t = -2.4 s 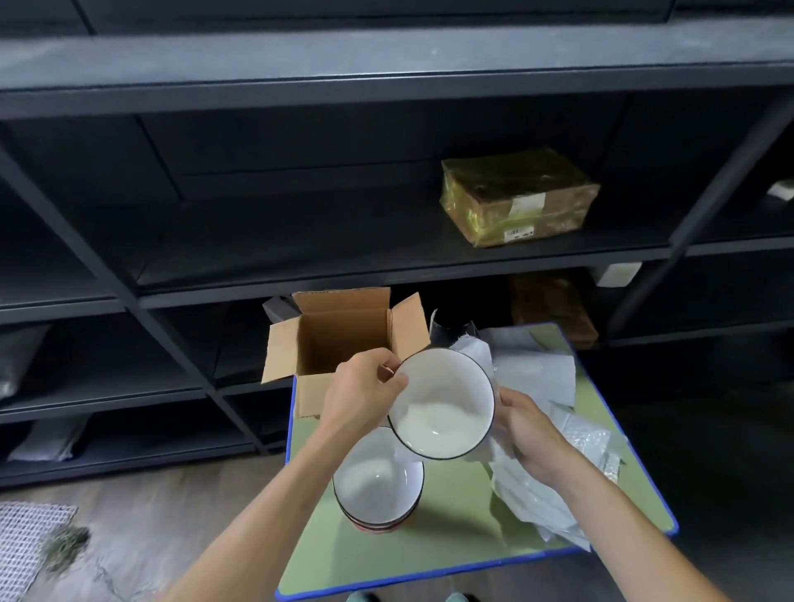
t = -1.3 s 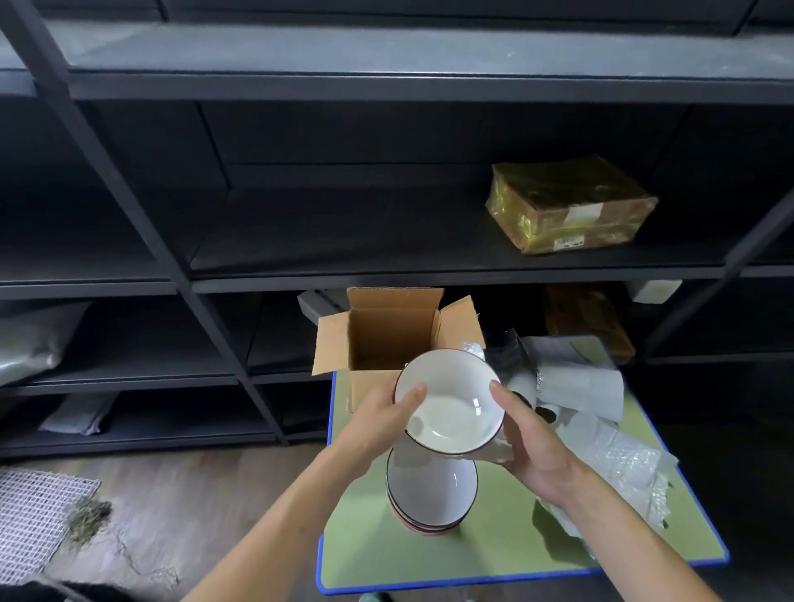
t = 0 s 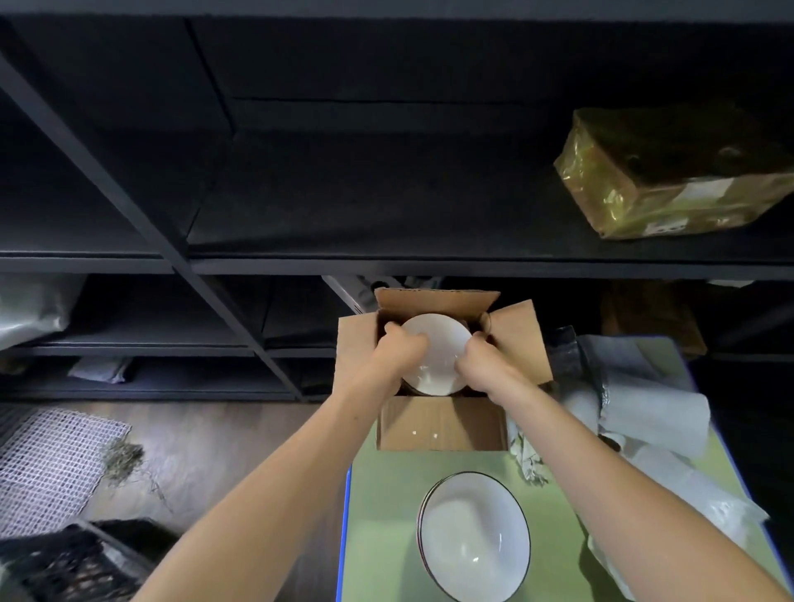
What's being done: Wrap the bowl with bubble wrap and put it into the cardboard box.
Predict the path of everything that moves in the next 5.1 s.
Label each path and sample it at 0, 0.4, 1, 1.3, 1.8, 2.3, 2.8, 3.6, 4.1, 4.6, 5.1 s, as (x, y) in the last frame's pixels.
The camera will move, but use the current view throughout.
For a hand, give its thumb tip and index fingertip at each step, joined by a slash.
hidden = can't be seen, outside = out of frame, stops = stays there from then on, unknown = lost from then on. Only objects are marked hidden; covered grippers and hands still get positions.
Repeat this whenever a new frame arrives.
white bowl with dark rim: (435, 354) (433, 362) (430, 374) (433, 370) (420, 372) (420, 372) (420, 372) (412, 368) (414, 369) (431, 369) (431, 369)

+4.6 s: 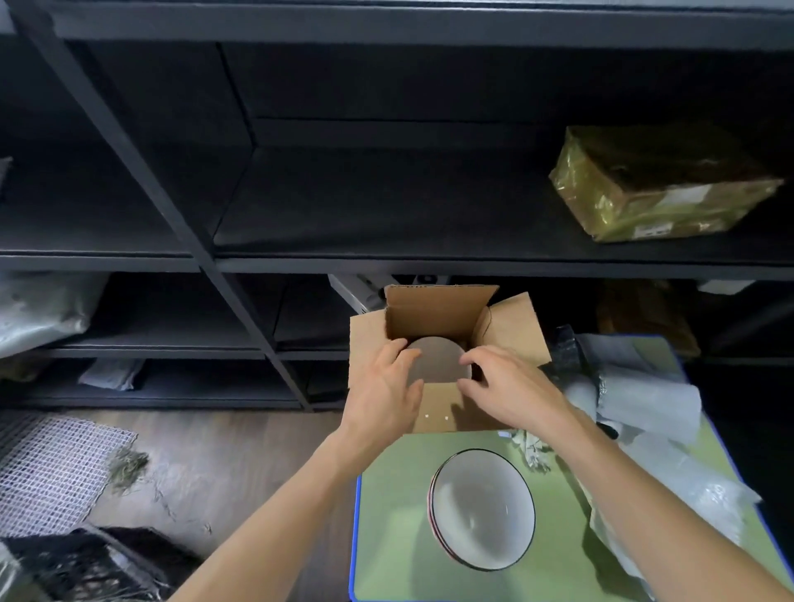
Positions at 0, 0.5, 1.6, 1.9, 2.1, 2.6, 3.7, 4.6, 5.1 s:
white bowl with dark rim: (483, 509) (483, 509) (483, 509) (483, 509) (483, 509) (483, 509) (476, 504) (507, 472) (528, 473)
bubble wrap sheet: hidden (685, 509) (685, 509) (682, 512) (679, 504) (708, 487) (568, 475) (585, 487) (557, 543)
left hand: (418, 378)/(415, 347) (470, 446)/(473, 410) (654, 500)/(643, 468) (668, 515)/(645, 472) (668, 517)/(641, 472) (660, 467)/(635, 416) (445, 469)/(439, 452) (454, 430)/(452, 420) (478, 444)/(477, 441)
right hand: (459, 376)/(461, 353) (514, 452)/(514, 427) (748, 546)/(748, 530) (732, 525)/(735, 516) (720, 508)/(726, 507) (779, 487)/(774, 484) (601, 453)/(595, 461) (631, 477)/(620, 489) (561, 500)/(537, 471)

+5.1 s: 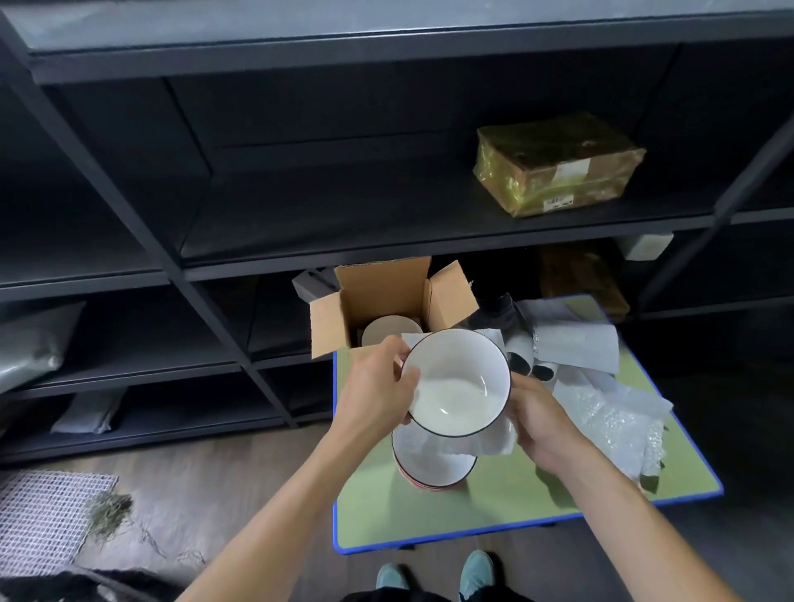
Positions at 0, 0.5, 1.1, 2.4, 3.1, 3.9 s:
white bowl with dark rim: (455, 382) (439, 379) (406, 370) (390, 309) (394, 325) (394, 329)
bubble wrap sheet: (486, 436) (464, 432) (406, 426) (395, 342) hidden hidden
left hand: (412, 364)/(412, 362) (396, 365)/(397, 362) (378, 349)/(386, 350) (359, 299)/(361, 307) (377, 325)/(356, 305) (374, 328)/(367, 307)
right hand: (484, 399)/(467, 386) (484, 355)/(453, 358) (449, 352)/(421, 355) (422, 308)/(420, 305) (409, 328)/(424, 310) (412, 325)/(421, 312)

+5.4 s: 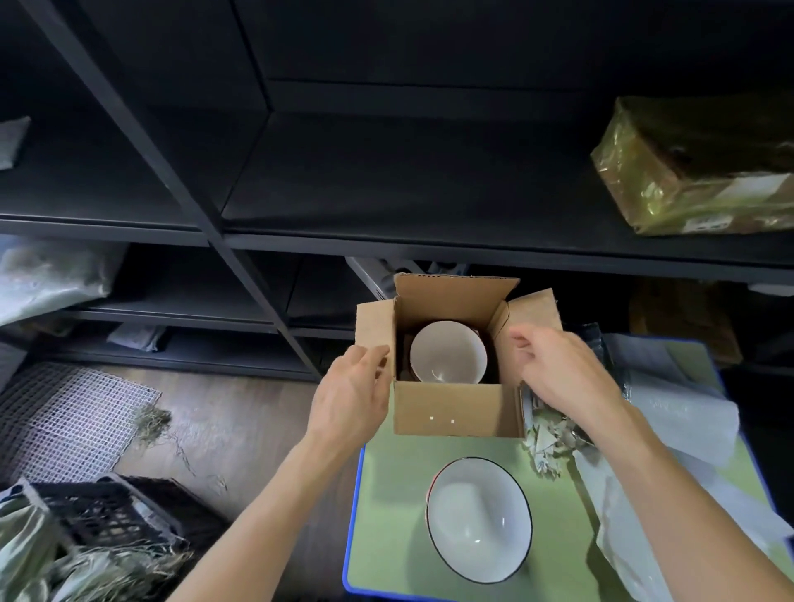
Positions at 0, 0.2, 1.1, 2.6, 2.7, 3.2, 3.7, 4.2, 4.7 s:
white bowl with dark rim: (479, 519) (479, 519) (479, 519) (479, 519) (479, 519) (479, 519) (475, 512) (487, 519) (535, 522)
bubble wrap sheet: (695, 520) (695, 520) (695, 520) (664, 505) (655, 493) (569, 478) (561, 488) (579, 506) (580, 505)
left hand: (385, 365)/(387, 348) (409, 395)/(414, 376) (548, 525)/(549, 490) (654, 491)/(625, 442) (640, 481)/(619, 440) (526, 472)/(529, 459) (442, 481)/(446, 453) (439, 477)/(455, 454) (473, 482)/(490, 465)
right hand: (529, 352)/(513, 343) (538, 375)/(526, 363) (606, 561)/(606, 518) outside/(784, 519) (792, 530)/(774, 510) (644, 503)/(635, 506) (626, 509)/(614, 505) (651, 554)/(629, 540) (612, 543)/(592, 514)

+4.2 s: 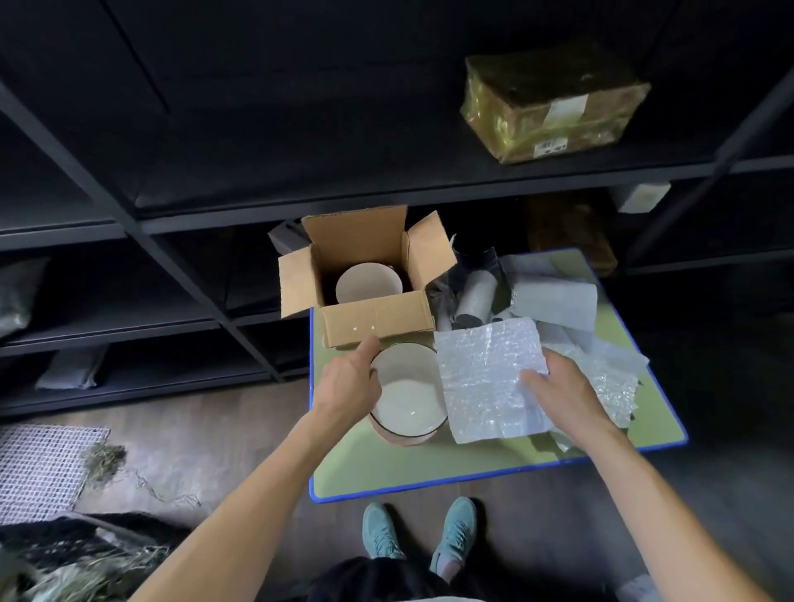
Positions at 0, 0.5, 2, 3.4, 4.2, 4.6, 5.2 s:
white bowl with dark rim: (409, 390) (424, 352) (372, 282) (371, 279) (372, 282) (370, 283) (360, 274)
bubble wrap sheet: (493, 380) (485, 379) (358, 328) hidden hidden hidden hidden
left hand: (365, 367)/(376, 349) (375, 337)/(388, 324) (331, 269)/(347, 277) (356, 268)/(332, 261) (345, 290)/(329, 263) (346, 287)/(337, 269) (312, 280)/(316, 271)
right hand: (528, 375)/(513, 371) (493, 367)/(477, 352) (397, 281)/(391, 280) (391, 278)/(397, 253) (394, 284)/(397, 258) (393, 281)/(398, 252) (381, 272)/(387, 263)

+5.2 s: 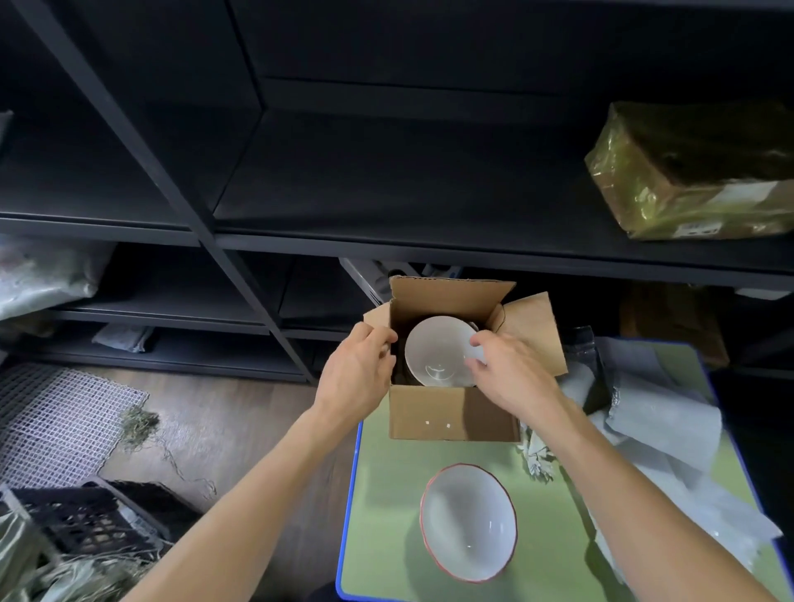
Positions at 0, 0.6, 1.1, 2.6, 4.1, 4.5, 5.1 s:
white bowl with red rim: (468, 523) (468, 523) (468, 523) (468, 523) (468, 523) (485, 531) (492, 534)
bubble wrap sheet: (689, 509) (689, 509) (689, 509) (689, 509) (644, 509) (564, 499) (581, 519)
left hand: (388, 349)/(394, 338) (388, 357)/(387, 359) (389, 357)/(390, 360) (565, 527)/(567, 500) (575, 492)/(574, 461) (462, 486)/(468, 454) (450, 474)/(464, 462)
right hand: (470, 358)/(475, 342) (411, 368)/(457, 338) (406, 367)/(454, 341) (635, 583)/(648, 551) (718, 533)/(710, 537) (624, 513)/(610, 493) (633, 543)/(617, 539)

